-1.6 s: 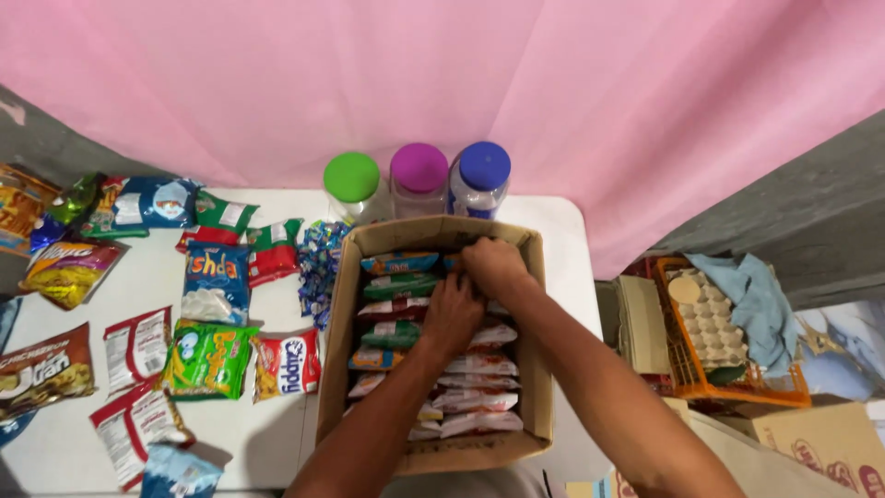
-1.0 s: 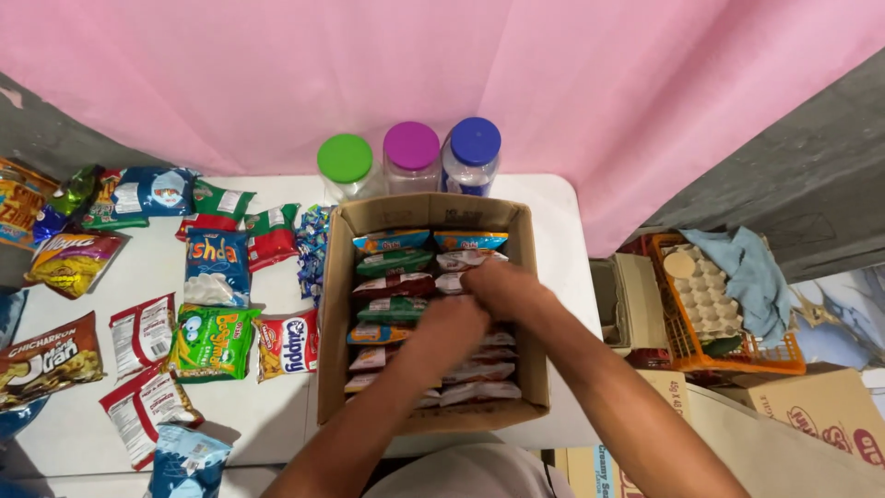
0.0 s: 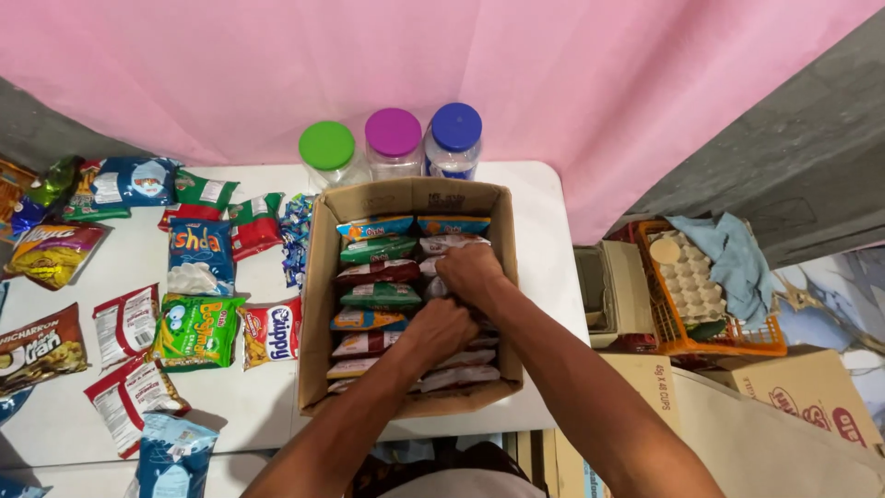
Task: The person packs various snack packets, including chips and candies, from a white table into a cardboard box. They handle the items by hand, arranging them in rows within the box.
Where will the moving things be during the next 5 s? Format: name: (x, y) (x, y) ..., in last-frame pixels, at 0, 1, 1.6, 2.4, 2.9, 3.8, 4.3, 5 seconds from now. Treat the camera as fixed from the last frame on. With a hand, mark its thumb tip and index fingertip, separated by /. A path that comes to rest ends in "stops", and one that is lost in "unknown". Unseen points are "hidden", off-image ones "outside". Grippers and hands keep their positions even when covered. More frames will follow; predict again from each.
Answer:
green and red Potato Fries packet: (90, 198) (90, 198) (90, 198) (90, 198) (90, 198) (90, 198) (90, 198) (91, 261)
left hand: (461, 328)/(457, 333) (429, 296)/(434, 292) (265, 348)/(230, 281) (43, 375)/(98, 329) (49, 313)/(79, 292) (79, 240)/(98, 233) (85, 259)/(108, 256) (69, 279)/(66, 268)
right hand: (451, 272)/(452, 273) (437, 262)/(434, 252) (281, 269)/(201, 274) (22, 389)/(21, 360) (89, 294)/(99, 257) (117, 242)/(120, 227) (87, 240)/(101, 228) (88, 303)/(97, 292)

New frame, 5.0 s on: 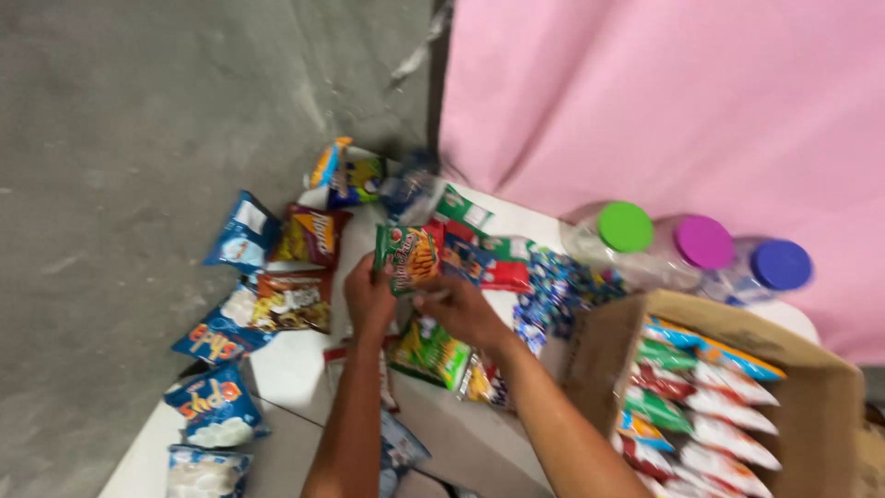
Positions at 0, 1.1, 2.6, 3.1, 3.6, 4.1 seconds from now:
green and red Potato Fries packet: (409, 256) (807, 452) (760, 473) (792, 431) stops
left hand: (388, 264)/(386, 253) (869, 479)/outside (736, 497)/(750, 465) (741, 419)/(743, 412) (663, 348)/(651, 303) (665, 349)/(654, 304)
right hand: (417, 303)/(416, 292) (820, 478)/(832, 426) outside/(860, 459) (778, 439)/(777, 404) (727, 364)/(698, 364) (702, 341)/(694, 358)

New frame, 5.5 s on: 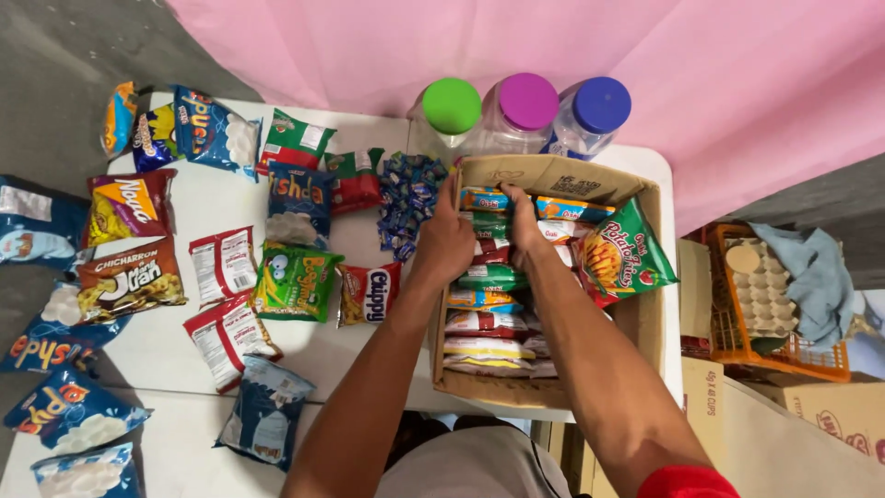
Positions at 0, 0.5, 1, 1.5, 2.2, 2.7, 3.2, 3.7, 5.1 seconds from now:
right hand: (505, 184)/(480, 194) (505, 204)/(489, 217) (517, 223)/(502, 238) (531, 230)/(493, 245) (541, 228)/(498, 244) (542, 227)/(494, 241) (513, 237)/(503, 245) (511, 293)/(520, 319) (483, 302)/(494, 313)

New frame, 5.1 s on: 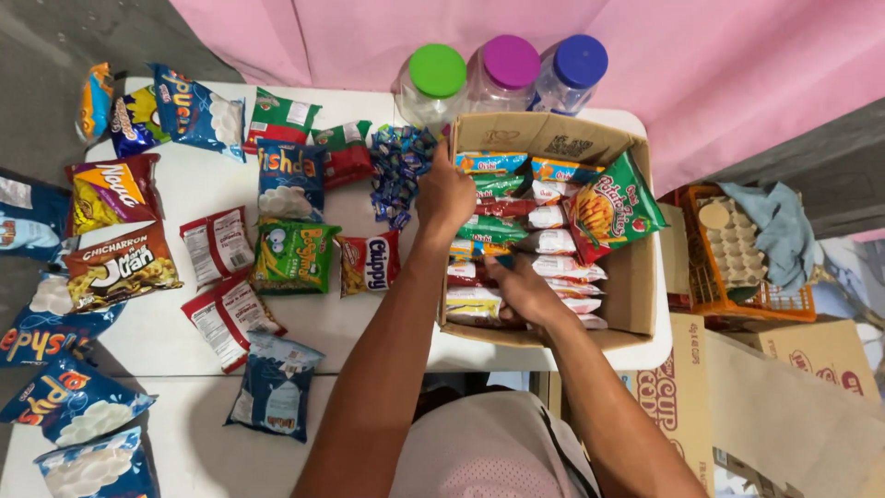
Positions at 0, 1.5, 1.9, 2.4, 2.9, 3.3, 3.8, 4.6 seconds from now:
green and red Potato Fries packet: (613, 208) (681, 159) (663, 162) (695, 150) (657, 156) (649, 162) (645, 164) (649, 151)
left hand: (459, 172)/(447, 136) (585, 163)/(533, 179) (573, 157)/(522, 173) (544, 155)/(539, 162) (539, 157)/(540, 172) (539, 163)/(525, 167) (535, 169)/(538, 170) (592, 236)/(547, 251)
right hand: (489, 257)/(498, 270) (690, 177)/(689, 162) (685, 178)/(662, 177) (726, 168)/(693, 152) (692, 168)/(653, 167) (685, 175)/(648, 175) (682, 177)/(642, 180) (676, 169)/(640, 177)

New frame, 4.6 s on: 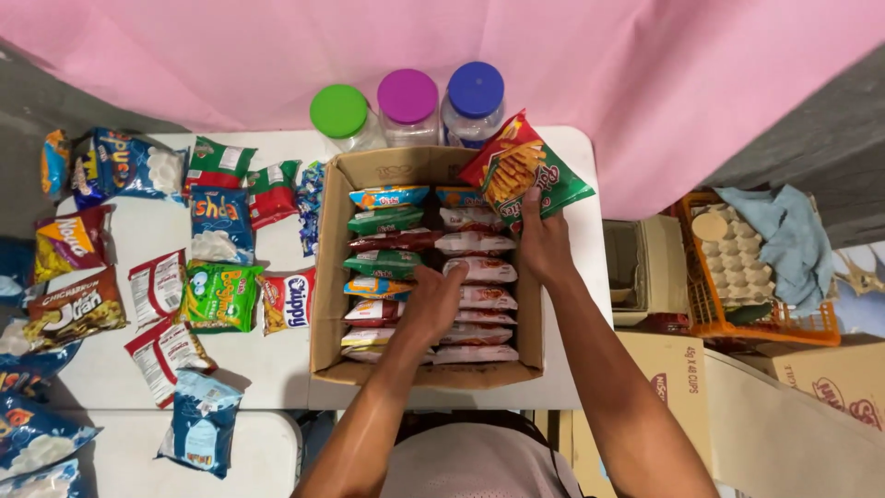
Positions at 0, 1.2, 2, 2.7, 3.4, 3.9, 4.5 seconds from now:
green and red Potato Fries packet: (524, 172) (530, 176) (532, 173) (536, 174) (459, 222) (436, 217) (437, 202)
left hand: (463, 265)/(437, 281) (465, 260)/(434, 269) (459, 230)/(496, 234) (451, 249)/(450, 233) (417, 224)/(420, 219) (419, 220)/(425, 215) (407, 225)/(413, 215)
right hand: (534, 190)/(518, 199) (539, 197)/(526, 194) (541, 194)/(531, 191) (536, 198)/(553, 187) (452, 236)/(471, 197) (422, 235)/(450, 221) (439, 209)/(450, 206)

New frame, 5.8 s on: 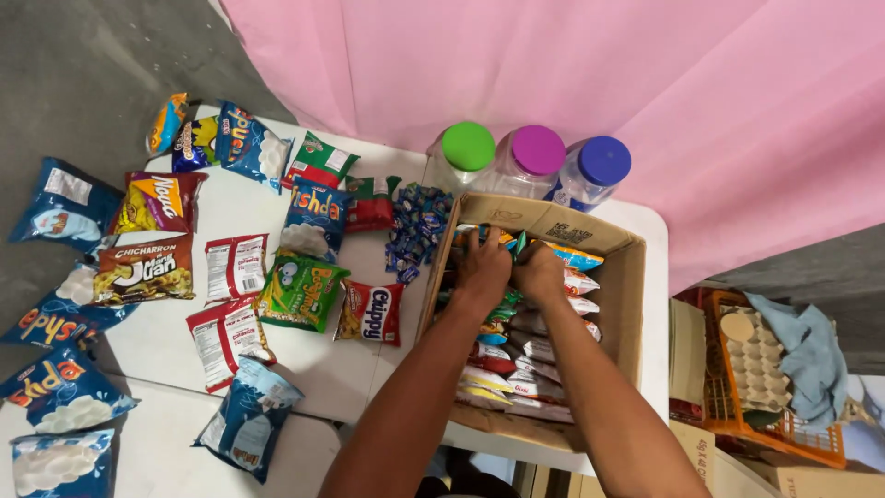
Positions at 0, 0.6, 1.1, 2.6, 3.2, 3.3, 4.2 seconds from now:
green and red Potato Fries packet: (520, 248) hidden hidden (478, 261) hidden hidden hidden
green and red snack packet: (371, 203) (371, 203) (371, 203) (317, 184) (482, 173) (517, 195) (574, 298)
left hand: (498, 264)/(499, 260) (495, 251)/(486, 246) (305, 232)/(298, 224) (313, 189)/(301, 181) (474, 229)/(457, 210) (493, 263)/(474, 229) (540, 282)/(538, 262)
right hand: (514, 266)/(528, 261) (499, 242)/(504, 245) (394, 221)/(398, 210) (317, 219)/(329, 171) (482, 195)/(492, 179) (512, 214)/(525, 188) (572, 300)/(591, 270)

